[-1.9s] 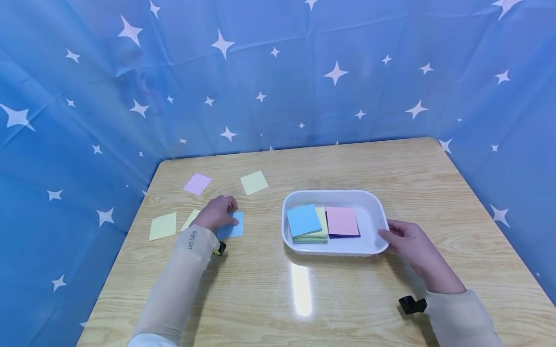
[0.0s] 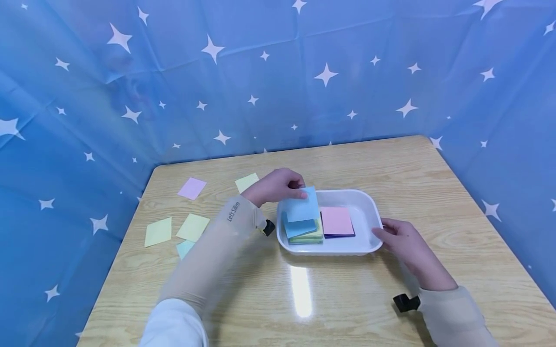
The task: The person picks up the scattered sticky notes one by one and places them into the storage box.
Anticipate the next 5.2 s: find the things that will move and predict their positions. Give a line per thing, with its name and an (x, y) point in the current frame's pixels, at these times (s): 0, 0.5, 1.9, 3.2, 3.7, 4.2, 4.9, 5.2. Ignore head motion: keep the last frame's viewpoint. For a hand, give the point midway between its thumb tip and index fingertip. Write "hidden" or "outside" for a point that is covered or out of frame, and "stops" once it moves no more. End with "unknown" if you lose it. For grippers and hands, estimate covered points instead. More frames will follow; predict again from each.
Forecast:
blue sticky note: (302, 204) (328, 210) (338, 221) stops
left hand: (312, 196) (341, 203) (349, 208) (305, 188) (269, 196) (239, 205) (210, 209) (207, 215)

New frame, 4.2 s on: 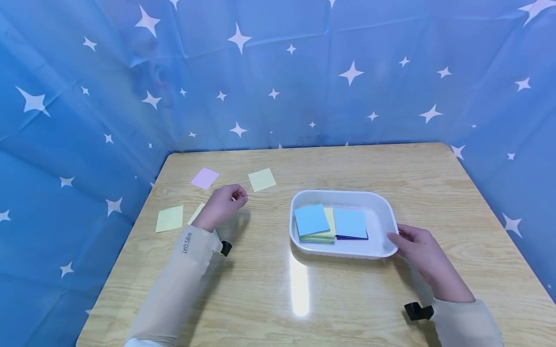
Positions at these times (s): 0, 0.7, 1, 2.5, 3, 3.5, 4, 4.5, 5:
yellow sticky note: (196, 214) (196, 214) (196, 214) hidden (221, 208) (240, 202) (266, 193) (296, 192) (328, 201)
left hand: (253, 199) (223, 200) (219, 206) unknown

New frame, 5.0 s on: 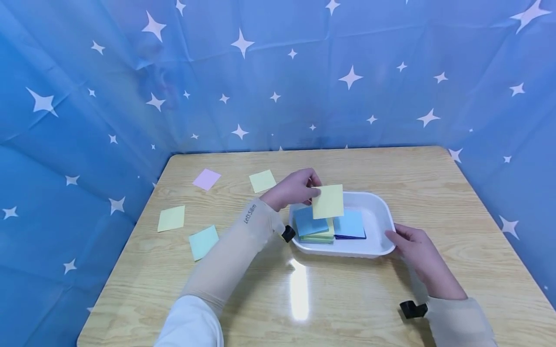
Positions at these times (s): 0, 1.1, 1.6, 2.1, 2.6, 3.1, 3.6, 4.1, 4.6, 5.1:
yellow sticky note: (328, 201) (350, 221) stops
left hand: (327, 190) (347, 208) (349, 207) (337, 198) (308, 195) (285, 203) (264, 213) (243, 220) (227, 231) (221, 235)

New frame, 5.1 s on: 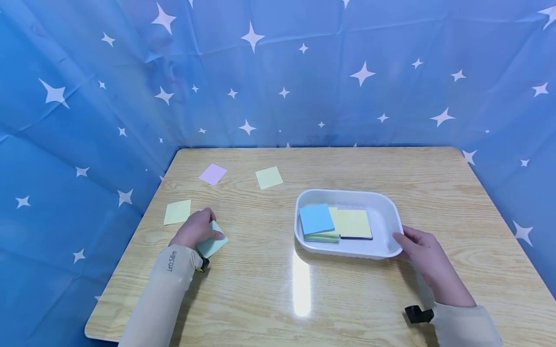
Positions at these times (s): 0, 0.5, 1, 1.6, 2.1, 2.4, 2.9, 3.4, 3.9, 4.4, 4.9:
mint green sticky note: (212, 240) (219, 237) (225, 230) (252, 222) (268, 216) (277, 212) (296, 208) (312, 208) (335, 211) (348, 215) (356, 219)
left hand: (226, 230) (233, 225) (239, 218) (259, 211) (275, 204) (284, 200) (301, 196) (319, 196) (343, 199) (357, 203) (365, 208)

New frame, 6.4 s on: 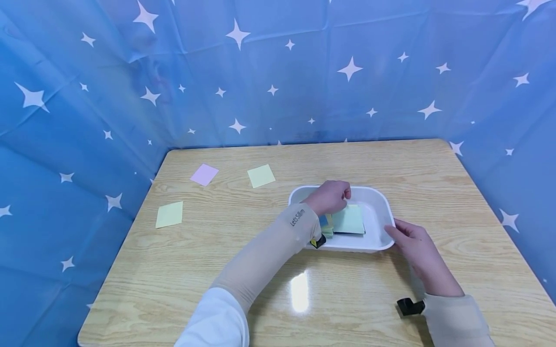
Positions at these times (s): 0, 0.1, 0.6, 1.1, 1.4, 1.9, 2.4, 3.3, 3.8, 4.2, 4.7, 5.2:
left hand: (352, 202) (352, 202) (347, 197) (331, 192) (323, 188) (305, 180) (283, 179) (271, 172) (272, 171) (270, 172) (265, 178) (260, 170)

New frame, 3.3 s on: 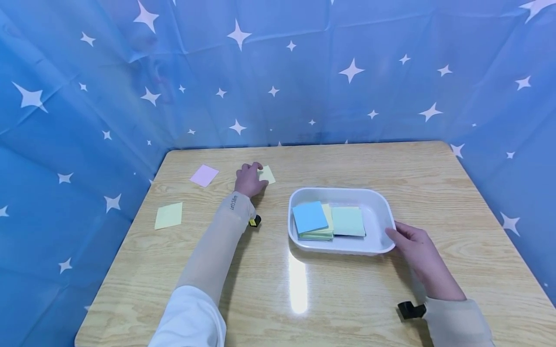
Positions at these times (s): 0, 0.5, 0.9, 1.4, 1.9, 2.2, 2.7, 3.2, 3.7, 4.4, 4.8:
yellow sticky note: (264, 175) (264, 175) (263, 175) (259, 179) (260, 180) (264, 181) (275, 174) (297, 173) (322, 183) (344, 206) (349, 216)
left hand: (271, 174) (272, 173) (270, 173) (265, 179) (260, 172) (263, 169) (273, 161) (296, 159) (322, 169) (351, 192) (358, 201)

